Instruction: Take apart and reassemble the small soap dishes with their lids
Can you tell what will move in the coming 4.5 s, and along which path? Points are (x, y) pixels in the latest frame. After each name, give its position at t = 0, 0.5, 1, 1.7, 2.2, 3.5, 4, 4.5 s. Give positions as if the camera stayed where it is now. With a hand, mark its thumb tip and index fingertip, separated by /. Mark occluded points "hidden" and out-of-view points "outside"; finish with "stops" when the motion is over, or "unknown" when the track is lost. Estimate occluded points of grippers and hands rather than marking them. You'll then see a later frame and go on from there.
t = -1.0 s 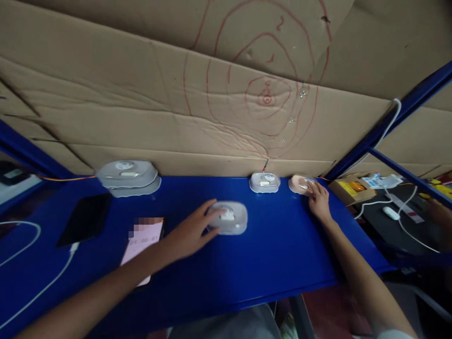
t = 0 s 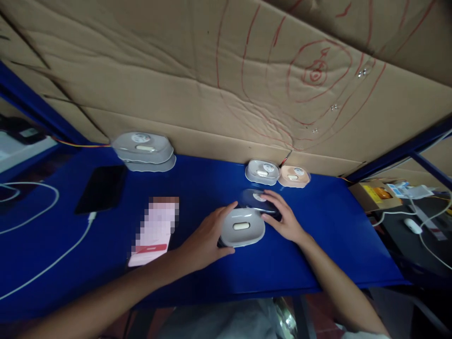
gray soap dish tray: (242, 228) (236, 221) (237, 216) (240, 210) (245, 222) (294, 231) (298, 245) (283, 237)
clear lid with sticker: (257, 201) (267, 197) (267, 197) (267, 197) (267, 197) (296, 223) (299, 236) (283, 228)
cream soap dish base: (242, 226) (238, 220) (236, 227) (234, 223) (246, 222) (293, 237) (300, 249) (284, 239)
left hand: (231, 249)/(235, 204) (237, 243)/(231, 198) (235, 232)/(231, 197) (232, 226)/(231, 195) (233, 236)/(234, 201) (298, 242)/(301, 212) (285, 257)/(295, 216) (275, 250)/(272, 202)
right hand: (262, 216)/(260, 197) (247, 240)/(239, 224) (252, 233)/(245, 217) (254, 229)/(248, 216) (251, 251)/(250, 207) (298, 234)/(298, 214) (308, 253)/(309, 233) (283, 258)/(292, 229)

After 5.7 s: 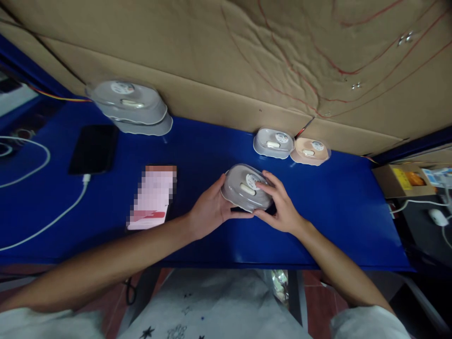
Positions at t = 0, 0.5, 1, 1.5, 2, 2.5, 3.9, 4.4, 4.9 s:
peach soap dish tray: (311, 153) (311, 153) (311, 153) (283, 150) (248, 143) stops
clear lid of peach dish: (314, 147) (314, 147) (314, 147) (286, 143) (250, 136) stops
cream base of peach dish: (308, 153) (308, 153) (308, 153) (281, 150) (248, 143) stops
gray soap dish tray: (246, 189) (251, 192) (332, 179) (317, 157) (283, 147) (276, 147) (273, 147) (273, 149) (291, 149)
clear lid with sticker: (249, 184) (254, 185) (337, 174) (320, 150) (285, 140) (278, 140) (275, 140) (277, 142) (294, 142)
cream soap dish base: (247, 190) (251, 192) (332, 180) (318, 157) (283, 147) (276, 147) (273, 147) (274, 149) (291, 149)
gray soap dish tray: (273, 144) (273, 144) (273, 144) (247, 145) (201, 138) (192, 137) (190, 137) (191, 142) (212, 149)
clear lid with sticker: (277, 139) (277, 139) (277, 139) (248, 140) (201, 132) (191, 131) (189, 131) (191, 136) (212, 142)
cream soap dish base: (273, 145) (273, 145) (273, 145) (246, 146) hidden hidden hidden (189, 143) (209, 150)
left hand: (226, 175)/(246, 177) (233, 177)/(248, 180) (267, 174)/(280, 159) (243, 167)/(250, 149) (205, 150)/(202, 128) (195, 149)/(194, 131) (196, 149)/(191, 131) (199, 153)/(191, 130) (214, 160)/(210, 135)
right hand: (254, 214)/(256, 185) (258, 217)/(263, 188) (339, 191)/(343, 177) (318, 166)/(326, 152) (326, 130)/(302, 149) (309, 129)/(290, 140) (294, 123)/(290, 141) (286, 164)/(284, 152) (294, 163)/(297, 147)

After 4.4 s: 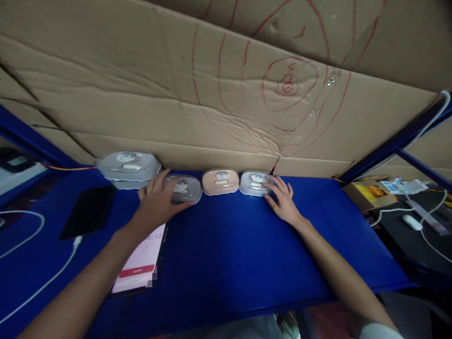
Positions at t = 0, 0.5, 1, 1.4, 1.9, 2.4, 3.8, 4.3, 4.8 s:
gray soap dish tray: (255, 185) (270, 182) (265, 182) stops
clear lid with sticker: (256, 179) (271, 177) (266, 177) stops
cream soap dish base: (256, 185) (270, 182) (265, 182) stops
gray soap dish tray: (183, 190) (202, 194) (235, 229) (237, 232) (239, 238) (239, 226) (244, 220) (237, 241) (227, 224)
clear lid with sticker: (183, 186) (202, 188) (234, 222) (238, 221) (247, 206) (252, 202) (252, 202) (249, 201) (247, 210)
cream soap dish base: (182, 191) (200, 195) (219, 214) (237, 232) (238, 237) (239, 243) (227, 227) (228, 229) (229, 231)
left hand: (191, 199)/(183, 181) (204, 203)/(200, 182) (233, 242)/(235, 211) (232, 248)/(229, 205) (231, 257)/(236, 214) (235, 254)/(231, 206) (231, 232)/(222, 203) (234, 236)/(233, 215) (224, 217)/(220, 207)
right hand: (267, 196)/(264, 186) (275, 194)/(274, 179) (243, 251)/(233, 219) (251, 237)/(242, 216) (252, 239)/(244, 220) (253, 231)/(248, 228) (256, 230)/(249, 221) (260, 219)/(250, 202) (261, 215)/(251, 201)

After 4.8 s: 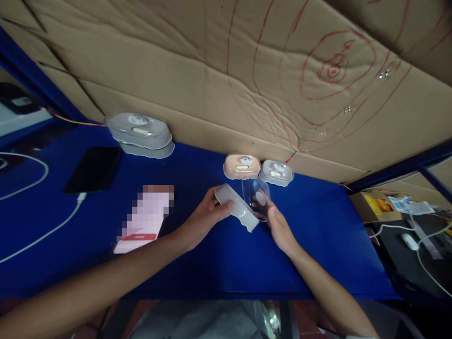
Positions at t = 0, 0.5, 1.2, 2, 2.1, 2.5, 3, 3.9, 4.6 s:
peach soap dish tray: (242, 168) (242, 168) (242, 168) (244, 168) (239, 174) (237, 226) (236, 223) (264, 194) (230, 212)
clear lid of peach dish: (244, 163) (244, 163) (244, 163) (244, 162) (240, 168) (240, 219) (240, 210) (249, 191) (249, 191)
cream base of peach dish: (242, 168) (242, 168) (242, 168) (243, 168) (238, 175) (236, 234) (238, 223) (237, 249) (220, 220)
gray soap dish tray: (237, 207) (238, 211) (238, 214) (292, 211) (305, 205) (301, 183) (285, 180) stops
clear lid with sticker: (256, 198) (246, 207) (249, 210) (297, 208) (311, 203) (304, 180) (288, 176) stops
cream soap dish base: (237, 215) (237, 217) (238, 218) (292, 212) (305, 206) (300, 184) (284, 180) stops
left hand: (234, 200)/(229, 189) (242, 224)/(233, 191) (244, 232)/(235, 191) (240, 184)/(239, 166) (236, 186)/(235, 171) (222, 245)/(232, 219) (230, 243)/(232, 193) (225, 270)/(232, 198) (233, 235)/(223, 186)
right hand: (269, 206)/(259, 190) (250, 232)/(253, 200) (253, 241)/(256, 203) (299, 228)/(300, 206) (313, 219)/(315, 201) (302, 191)/(309, 176) (249, 233)/(245, 204) (270, 207)/(260, 200) (239, 241)/(234, 215)

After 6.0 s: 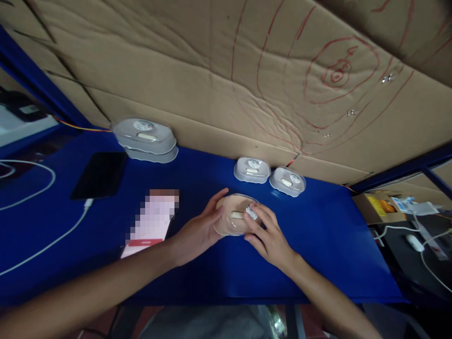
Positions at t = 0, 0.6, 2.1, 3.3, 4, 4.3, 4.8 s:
peach soap dish tray: (235, 216) (252, 218) (304, 183) stops
clear lid of peach dish: (242, 211) (256, 213) (307, 178) stops
cream base of peach dish: (237, 216) (253, 218) (303, 183) stops
gray soap dish tray: (252, 171) (252, 171) (243, 219) (236, 215) (256, 196) (257, 196) (240, 210)
clear lid with sticker: (253, 166) (253, 166) (270, 198) (291, 201) stops
cream soap dish base: (252, 171) (252, 171) (245, 219) (237, 217) (232, 220) (239, 217) (226, 218)
left hand: (224, 204)/(229, 190) (235, 210)/(241, 192) (241, 229)/(231, 191) (240, 231)/(231, 192) (221, 242)/(230, 205) (236, 232)/(229, 195) (236, 223)/(230, 193)
right hand: (246, 237)/(244, 215) (260, 236)/(254, 216) (288, 195)/(269, 192) (246, 240)/(240, 220) (259, 215)/(253, 202) (263, 217)/(260, 203) (249, 239)/(243, 220)

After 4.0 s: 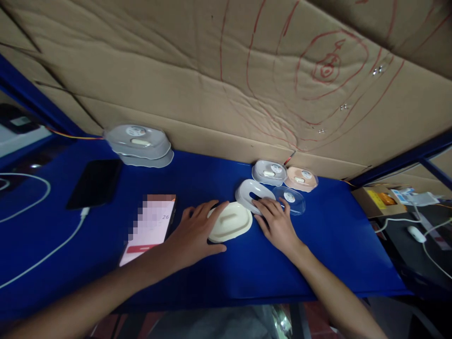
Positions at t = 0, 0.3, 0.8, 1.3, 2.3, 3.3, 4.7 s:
gray soap dish tray: (253, 196) (254, 196) (237, 211) (236, 215) (245, 201) (247, 200) (228, 226)
cream soap dish base: (230, 221) (236, 217) (223, 220) (224, 224) (222, 261) (232, 232) (229, 225)
left hand: (220, 243)/(228, 206) (234, 232)/(226, 196) (233, 224)/(227, 194) (233, 227)/(227, 198) (188, 184)/(200, 211) (224, 206)/(239, 215) (222, 207)/(229, 213)
right hand: (257, 215)/(251, 201) (261, 217)/(257, 202) (248, 239)/(241, 220) (245, 249)/(242, 223) (232, 280)/(226, 258) (259, 215)/(251, 200) (269, 213)/(274, 190)

